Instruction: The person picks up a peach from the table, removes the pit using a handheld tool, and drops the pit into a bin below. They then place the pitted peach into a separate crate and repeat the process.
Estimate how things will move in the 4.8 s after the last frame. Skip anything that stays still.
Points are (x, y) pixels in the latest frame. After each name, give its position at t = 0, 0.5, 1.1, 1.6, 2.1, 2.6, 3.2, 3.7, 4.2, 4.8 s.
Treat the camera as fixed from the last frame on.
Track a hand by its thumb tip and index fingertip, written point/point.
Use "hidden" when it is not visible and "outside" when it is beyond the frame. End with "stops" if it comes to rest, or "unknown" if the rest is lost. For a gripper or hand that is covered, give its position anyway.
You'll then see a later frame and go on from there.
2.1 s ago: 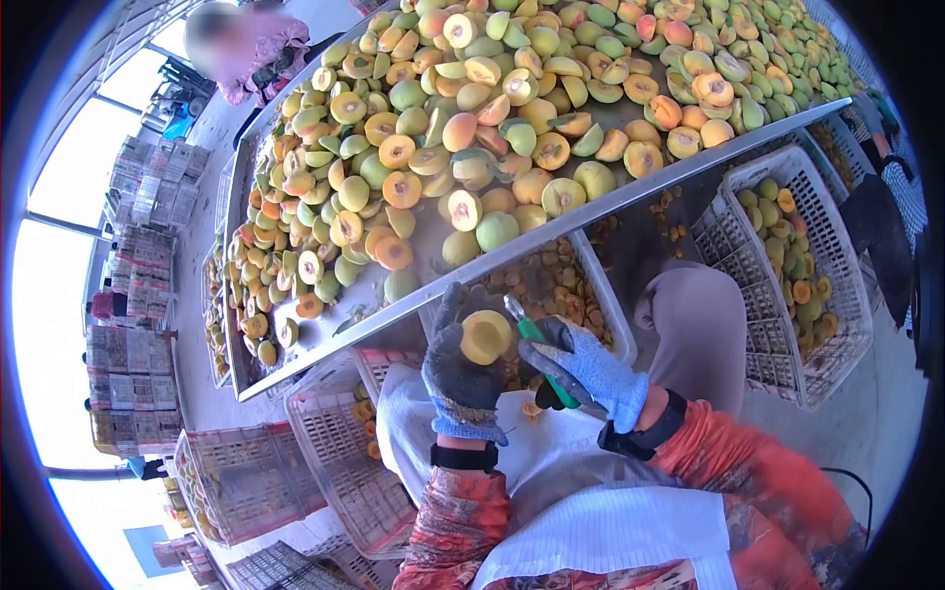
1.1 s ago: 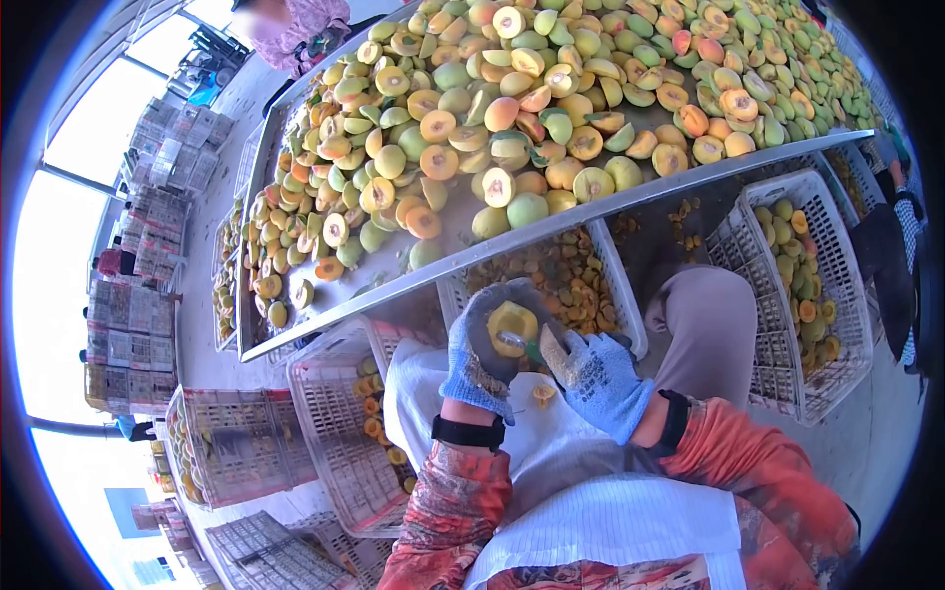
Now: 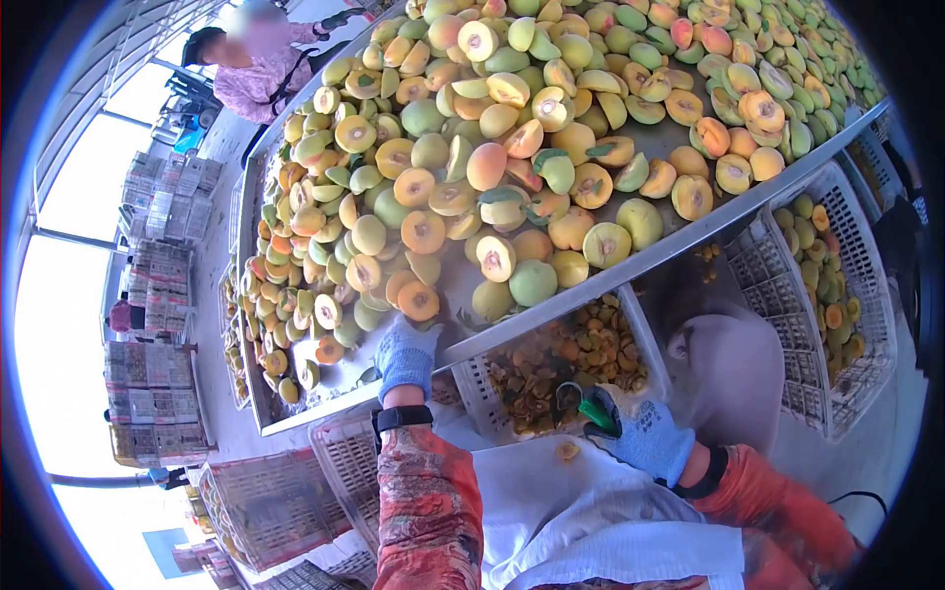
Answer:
green-handled pitting tool: (592, 409) (537, 451) (534, 487) (547, 505) (564, 500) (559, 460) (557, 474) (554, 487) (537, 480) (560, 440)
yellow-green peach half: (436, 383) (452, 434) (490, 495) (502, 528) (539, 503) (534, 454) (533, 458) (523, 465) (508, 444) (527, 453)
left hand: (438, 325)/(410, 319) (428, 415)/(440, 378) (449, 473)/(477, 440) (470, 513)/(497, 460) (500, 485)/(520, 444) (512, 436)/(520, 400) (520, 423)/(537, 409) (498, 423)/(528, 410) (478, 424)/(488, 393) (518, 388)/(513, 366)
right hand: (590, 432)/(599, 393) (550, 472)/(550, 436) (534, 511)/(550, 487) (543, 533)/(547, 508) (555, 527)/(557, 506) (557, 485)/(574, 449) (558, 512)/(564, 467) (549, 533)/(543, 493) (539, 522)/(536, 482) (560, 481)/(572, 438)

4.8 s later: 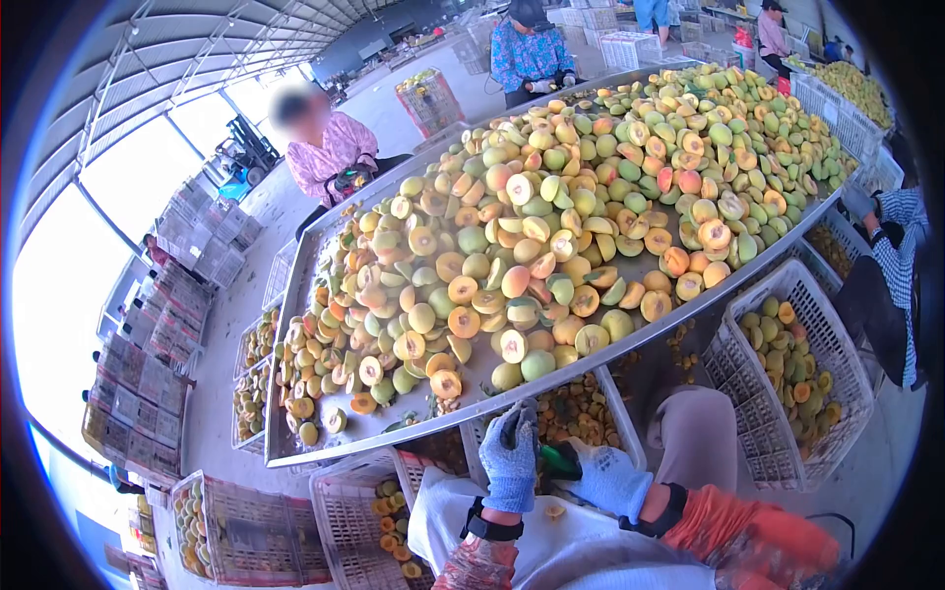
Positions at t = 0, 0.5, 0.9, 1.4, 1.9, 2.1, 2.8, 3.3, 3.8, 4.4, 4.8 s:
green-handled pitting tool: (551, 456) (557, 488) (557, 494) (546, 489) (554, 444) (549, 450) (525, 475) (531, 468) (568, 445) (548, 460) (558, 475)
yellow-green peach half: (528, 451) (537, 459) (545, 466) (528, 463) (511, 439) (531, 458) (506, 457) (462, 465) hidden hidden hidden
orange peach half: (446, 383) (446, 383) (446, 383) (446, 383) (446, 383) (446, 383) (446, 383) (446, 383) (449, 376) (455, 438) (525, 464)
left hand: (524, 420)/(521, 407) (538, 446)/(544, 434) (536, 447)/(545, 438) (532, 443)/(544, 437) (484, 426)/(501, 407) (509, 436)/(533, 426) (485, 432)/(506, 428) (471, 460)/(457, 438) (450, 385)/(436, 351) (441, 433)/(452, 411) (505, 447)/(532, 435)
right hand: (550, 486)/(560, 457) (554, 523)/(564, 496) (562, 519)/(567, 489) (549, 519)/(545, 508) (546, 455)/(548, 454) (545, 463)/(543, 451) (533, 498)/(538, 465) (524, 490)/(523, 470) (567, 462)/(573, 437) (548, 478)/(549, 447) (558, 492)/(567, 467)

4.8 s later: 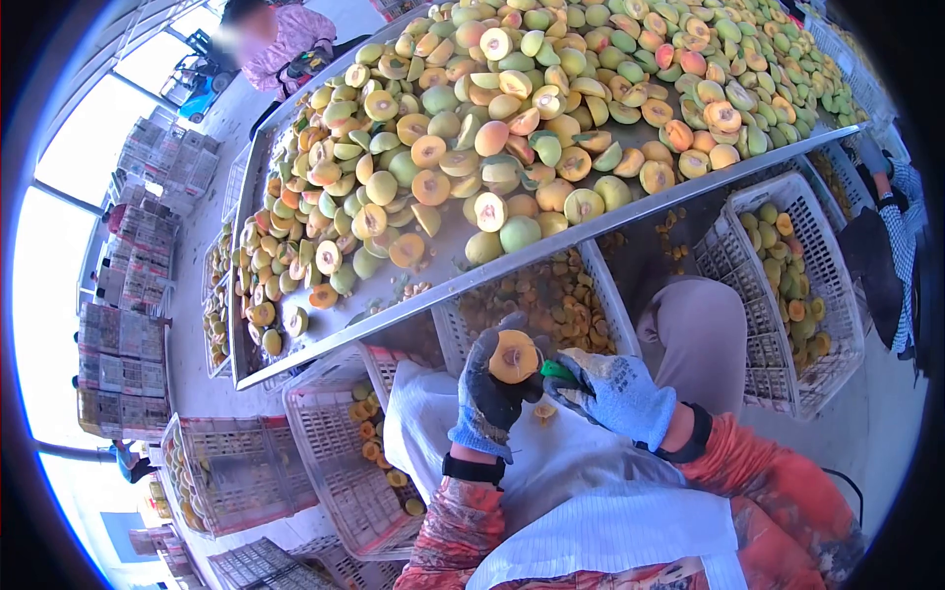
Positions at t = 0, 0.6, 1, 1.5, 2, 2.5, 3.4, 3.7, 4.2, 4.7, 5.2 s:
green-handled pitting tool: (554, 370) (549, 395) (549, 390) (542, 384) (550, 402) (544, 387) (547, 357) (559, 366) (548, 370) (533, 376) (527, 379)
orange peach half: (512, 355) (531, 378) (525, 374) (521, 368) (530, 392) (529, 366) (537, 329) (547, 335) (532, 338) (523, 351) (524, 351)
left hand: (487, 334)/(518, 318) (504, 355)/(511, 344) (485, 352)/(497, 333) (467, 348)/(494, 320) (505, 359)/(521, 350) (523, 347)/(519, 323) (484, 296)/(515, 292) (510, 298)/(535, 290) (508, 303)/(525, 306) (499, 308)/(522, 309) (502, 311)/(518, 310)
right hand: (555, 392)/(564, 359) (559, 400)/(543, 424) (552, 393)/(540, 418) (539, 400)/(534, 414) (546, 416)/(552, 416) (543, 386)/(544, 425) (552, 363)/(544, 383) (557, 396)/(571, 349) (547, 395)/(549, 352) (538, 401)/(546, 364) (533, 389)/(520, 403)

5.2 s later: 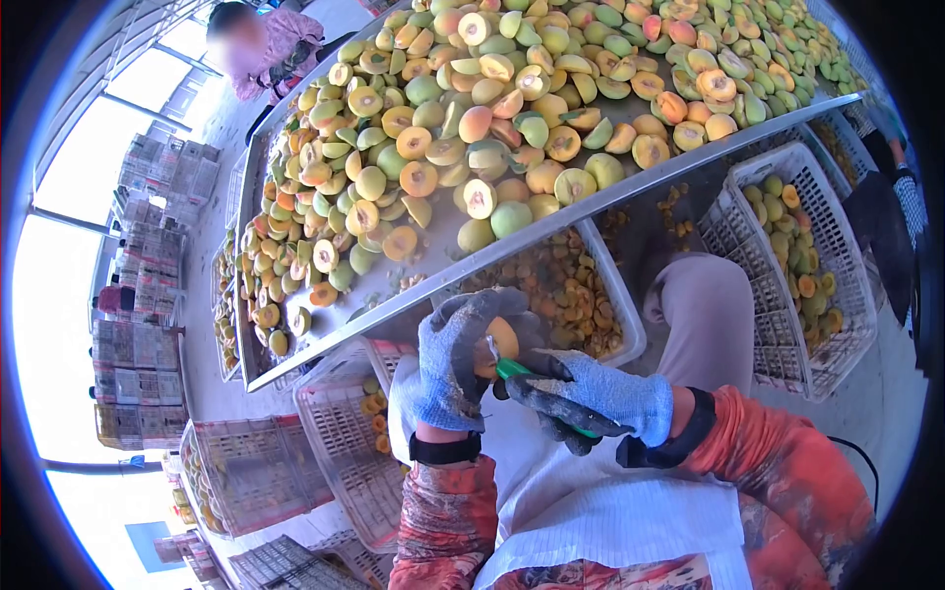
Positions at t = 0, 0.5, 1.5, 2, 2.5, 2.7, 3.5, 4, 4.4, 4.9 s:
green-handled pitting tool: (512, 370) (554, 338) (577, 320) (544, 322) (537, 377) (538, 375) (538, 394) (542, 364) (543, 376) (552, 364)
orange peach half: (499, 344) (411, 341) hidden hidden hidden hidden hidden hidden hidden hidden
pale yellow peach half: (478, 198) (478, 198) (461, 202) (517, 349) (497, 359) (503, 363) (506, 378) (511, 351) (517, 346) (522, 341)
left hand: (482, 302)/(502, 299) (378, 308)/(402, 300) (472, 201)/(449, 185) (509, 346)/(497, 313) (469, 347)/(488, 318) (476, 350)/(496, 323) (484, 355)/(491, 338) (487, 322)/(493, 308) (483, 310)/(501, 310) (511, 293)/(528, 304)
right hand: (517, 381)/(508, 394) (555, 331)/(527, 361) (579, 342)/(584, 315) (532, 353)/(531, 332) (547, 405)/(548, 355) (550, 397)/(551, 353) (551, 414)/(549, 377) (552, 387)/(557, 349) (551, 411)/(558, 386) (559, 398)/(554, 392)

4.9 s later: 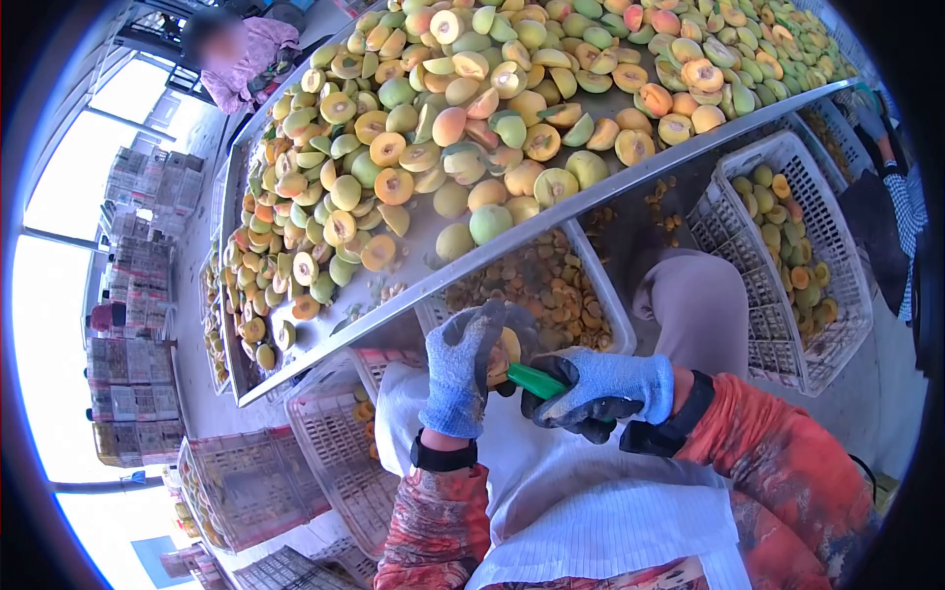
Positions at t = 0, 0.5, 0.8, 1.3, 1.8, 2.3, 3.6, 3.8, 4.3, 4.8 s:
green-handled pitting tool: (533, 381) (530, 319) (486, 337) (482, 358) (547, 322) (554, 316) (521, 409) (524, 388) (512, 392) (525, 370)
pale yellow peach half: (502, 355) (446, 317) (461, 325) (422, 341) hidden hidden hidden hidden hidden hidden
yellow-green peach half: (455, 242) (455, 242) (455, 242) (455, 242) (455, 242) (388, 252) (480, 375) (480, 359) (491, 362) (484, 327)
left hand: (488, 308)/(507, 317) (417, 294)/(440, 274) (433, 300)/(451, 279) (403, 322)/(404, 306) (427, 259)/(410, 238) (393, 251)/(392, 231) (457, 337)/(467, 314) (450, 328)/(474, 310) (486, 330)/(485, 329) (467, 287)/(488, 282)
right hand: (541, 417)/(536, 409) (534, 346)/(536, 300) (519, 353)/(497, 318) (493, 383)/(484, 345) (547, 342)/(553, 310) (553, 340)/(553, 308) (520, 389)/(510, 442) (528, 364)/(517, 403) (509, 389)/(517, 420) (528, 351)/(514, 401)

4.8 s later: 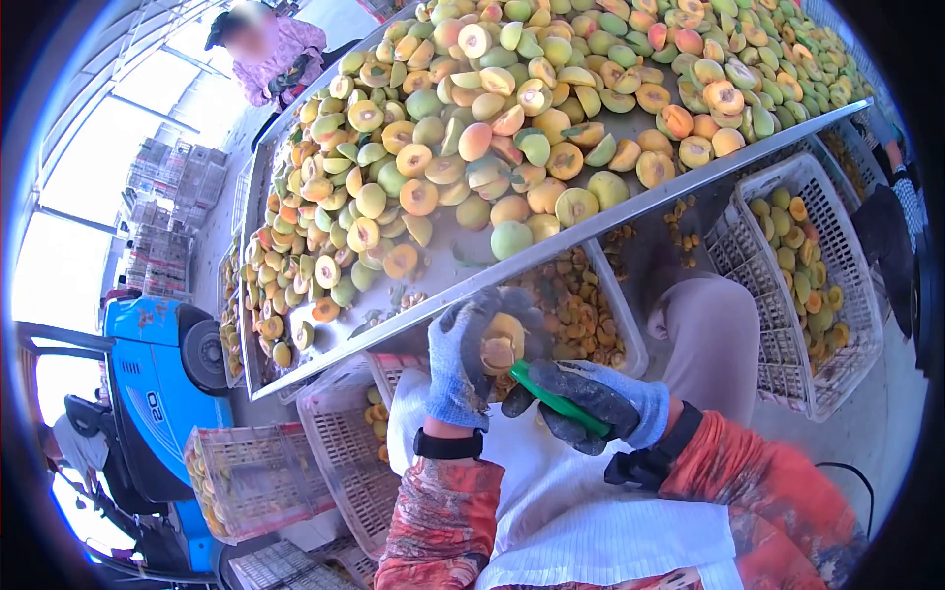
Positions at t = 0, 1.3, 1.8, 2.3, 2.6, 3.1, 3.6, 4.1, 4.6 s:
green-handled pitting tool: (537, 386) (582, 336) (569, 322) (521, 385) (532, 396) (546, 438) (555, 408) (556, 419) (534, 359)
green peach half: (511, 240) (511, 240) (431, 286) (481, 377) (500, 392) (522, 391) (537, 373) (535, 378) (508, 338)
green leaf: (467, 260) hidden (477, 296) (488, 420) (509, 431) hidden hidden hidden hidden
left hand: (486, 303)/(507, 299) (490, 253)/(462, 228) (393, 260)/(434, 247) (455, 356)/(482, 332) (487, 374)/(497, 349) (493, 390)/(496, 353) (515, 347)/(522, 332) (524, 349)/(520, 333) (483, 303)/(496, 301)
right hand: (541, 369)/(525, 414) (580, 353)/(587, 325) (568, 348)/(572, 303) (521, 412)/(534, 378) (534, 423)/(548, 392) (567, 411)/(541, 449) (564, 426)/(559, 377) (554, 460)/(533, 425) (534, 397)/(519, 349)

